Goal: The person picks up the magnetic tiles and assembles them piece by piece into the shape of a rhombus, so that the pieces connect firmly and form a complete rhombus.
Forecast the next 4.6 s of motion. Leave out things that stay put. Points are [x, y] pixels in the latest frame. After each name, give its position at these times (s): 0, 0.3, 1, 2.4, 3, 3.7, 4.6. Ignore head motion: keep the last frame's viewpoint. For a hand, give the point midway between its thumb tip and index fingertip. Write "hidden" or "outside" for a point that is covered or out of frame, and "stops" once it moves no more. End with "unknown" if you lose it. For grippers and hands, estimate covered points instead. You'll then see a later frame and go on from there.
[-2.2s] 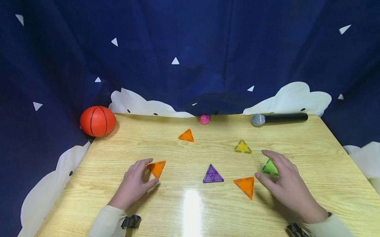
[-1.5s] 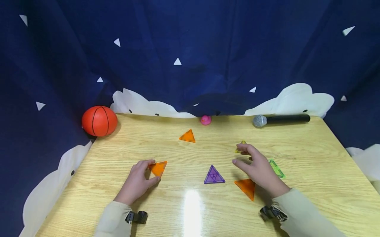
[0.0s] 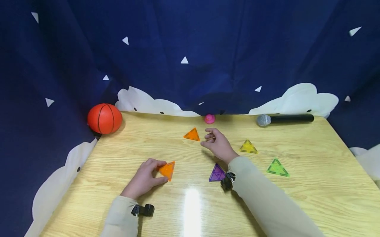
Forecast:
right hand: [205, 136] [203, 133] [196, 139] [210, 158] [216, 165] [218, 172] unknown

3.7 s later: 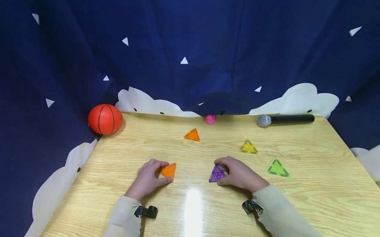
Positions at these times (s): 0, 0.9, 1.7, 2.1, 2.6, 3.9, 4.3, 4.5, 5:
orange triangular magnetic tile: [170, 171] [171, 171] [181, 172] [188, 172] [193, 172] [206, 171] stops
left hand: [172, 172] [174, 174] [184, 174] [190, 174] [191, 169] [203, 164] [205, 163] [205, 163] [209, 162]

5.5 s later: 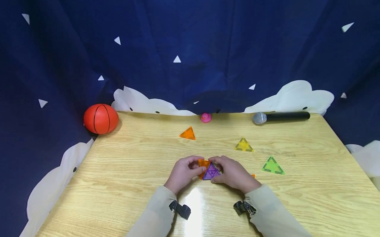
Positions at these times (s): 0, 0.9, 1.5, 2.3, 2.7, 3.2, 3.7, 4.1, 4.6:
left hand: [207, 164] [207, 169] stops
right hand: [211, 170] [210, 172] [211, 172] [211, 172] [211, 172] [212, 172] [213, 153] [208, 142] [197, 142]

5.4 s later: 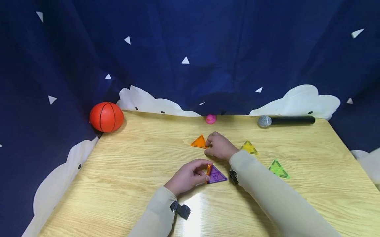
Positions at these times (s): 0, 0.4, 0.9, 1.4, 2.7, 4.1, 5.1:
orange triangular magnetic tile: [200, 143] [200, 145] [202, 148] [207, 150] [223, 155] [224, 166] [222, 166]
right hand: [208, 150] [208, 154] [205, 148] [209, 150] [222, 153] [227, 162] [224, 168]

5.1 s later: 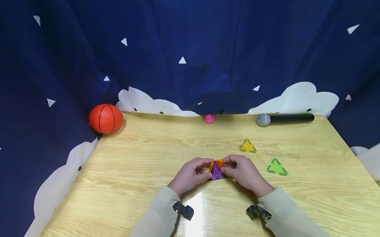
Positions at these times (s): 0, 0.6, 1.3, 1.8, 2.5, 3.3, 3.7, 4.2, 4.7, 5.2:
orange triangular magnetic tile: [211, 169] [212, 168] [209, 169] [204, 165] [188, 156] [178, 152] [175, 151] [182, 152] [190, 153] [193, 154]
orange triangular magnetic tile: [220, 165] [219, 165] [216, 165] [212, 161] [194, 151] [183, 147] [180, 146] [186, 146] [194, 147] [197, 148]
purple triangular magnetic tile: [217, 173] [216, 173] [216, 173] [212, 168] [195, 157] [185, 153] [182, 152] [189, 152] [196, 153] [199, 154]
left hand: [215, 168] [215, 168] [214, 168] [210, 165] [193, 155] [182, 150] [180, 150] [186, 150] [191, 151] [196, 149]
right hand: [223, 167] [220, 168] [221, 167] [221, 168] [231, 163] [258, 160] [273, 160] [285, 162] [281, 164] [280, 165]

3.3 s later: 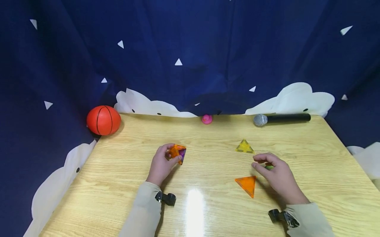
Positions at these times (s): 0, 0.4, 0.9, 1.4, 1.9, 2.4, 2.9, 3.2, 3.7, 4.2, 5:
orange triangular magnetic tile: [175, 153] [173, 152] [180, 152] [188, 154] stops
orange triangular magnetic tile: [180, 147] [177, 147] [184, 147] [192, 148] stops
purple triangular magnetic tile: [182, 154] [180, 153] [186, 152] [194, 154] stops
left hand: [180, 151] [177, 150] [183, 151] [189, 152] [193, 149] [218, 164] [232, 173] [241, 177] [243, 182] stops
right hand: [254, 160] [270, 160] [281, 162] [277, 164] [277, 165] [276, 165] [277, 165] [277, 165] [277, 166] [277, 166] [273, 168]

